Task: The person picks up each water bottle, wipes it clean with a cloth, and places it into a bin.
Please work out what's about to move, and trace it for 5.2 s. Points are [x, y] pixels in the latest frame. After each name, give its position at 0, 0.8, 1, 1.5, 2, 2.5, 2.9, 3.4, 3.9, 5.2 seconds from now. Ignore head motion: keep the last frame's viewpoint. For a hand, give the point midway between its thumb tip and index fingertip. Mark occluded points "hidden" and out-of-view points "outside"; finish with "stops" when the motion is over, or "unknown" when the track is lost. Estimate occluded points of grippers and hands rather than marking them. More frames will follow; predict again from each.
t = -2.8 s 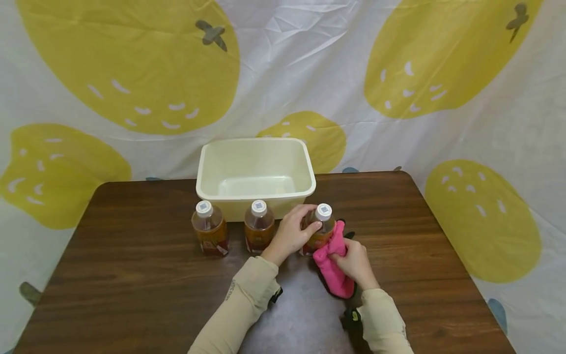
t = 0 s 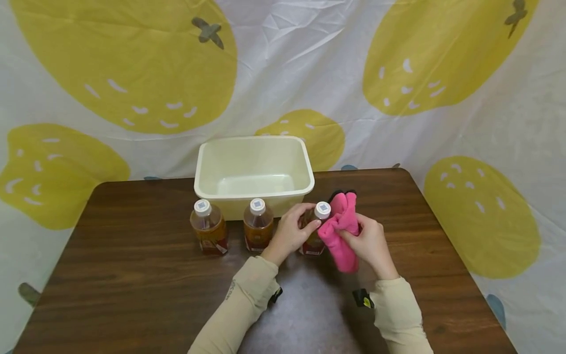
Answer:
pink cloth with black trim: [341, 232] [374, 245] [372, 247] [360, 251] [359, 251] [368, 246] [372, 244] [368, 247] stops
right hand: [341, 224] [375, 238] [373, 240] [362, 247] [358, 246] [360, 241] [360, 239] [361, 235] [350, 199] [308, 190]

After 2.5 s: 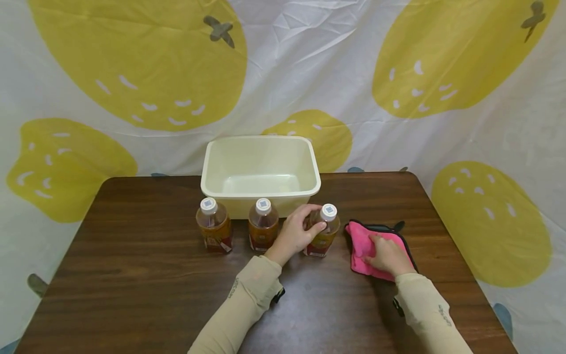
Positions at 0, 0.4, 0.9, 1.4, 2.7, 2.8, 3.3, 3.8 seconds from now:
amber drink bottle with white cap: [323, 233] [323, 233] [322, 233] [323, 232] [322, 232] [322, 232] [320, 232] [315, 217]
left hand: [325, 214] [326, 214] [325, 213] [325, 214] [325, 216] [324, 216] [324, 214] [319, 198]
right hand: [365, 244] [365, 242] [366, 238] [356, 201] [314, 191] stops

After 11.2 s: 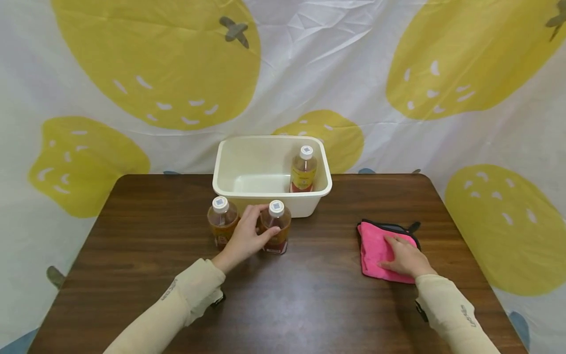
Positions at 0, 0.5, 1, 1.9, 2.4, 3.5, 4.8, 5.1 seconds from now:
pink cloth with black trim: [388, 252] [386, 253] [375, 256] [337, 239] [299, 231] [290, 229] [290, 239] [288, 226]
right hand: [378, 247] [378, 249] [375, 251] [344, 235] [307, 227] [296, 225] [295, 232] [293, 221]

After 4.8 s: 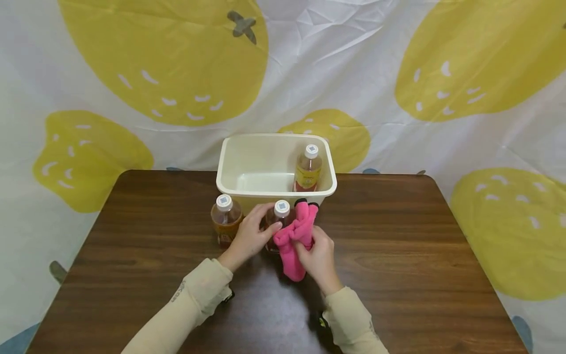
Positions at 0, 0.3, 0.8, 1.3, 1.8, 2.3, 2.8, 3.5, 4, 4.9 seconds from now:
pink cloth with black trim: [295, 239] [294, 226] [298, 236] [296, 253] [297, 235] [297, 230] [296, 254] [296, 254] [303, 253] [302, 231]
right hand: [298, 231] [297, 220] [303, 234] [300, 247] [301, 230] [302, 224] [302, 245] [302, 247] [309, 246] [305, 226]

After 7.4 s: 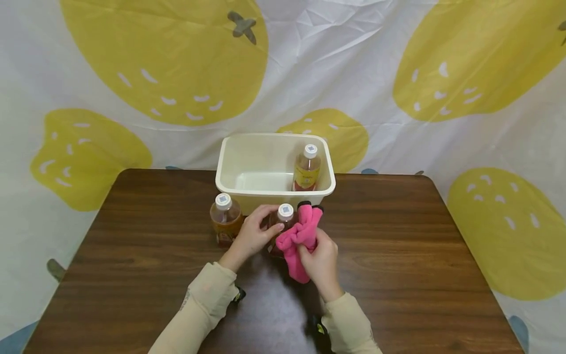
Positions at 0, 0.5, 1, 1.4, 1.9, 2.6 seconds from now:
pink cloth with black trim: [299, 241] [297, 232] [297, 257] [296, 258] [296, 231] [298, 247]
right hand: [302, 233] [300, 224] [303, 249] [302, 248] [299, 225] [304, 242]

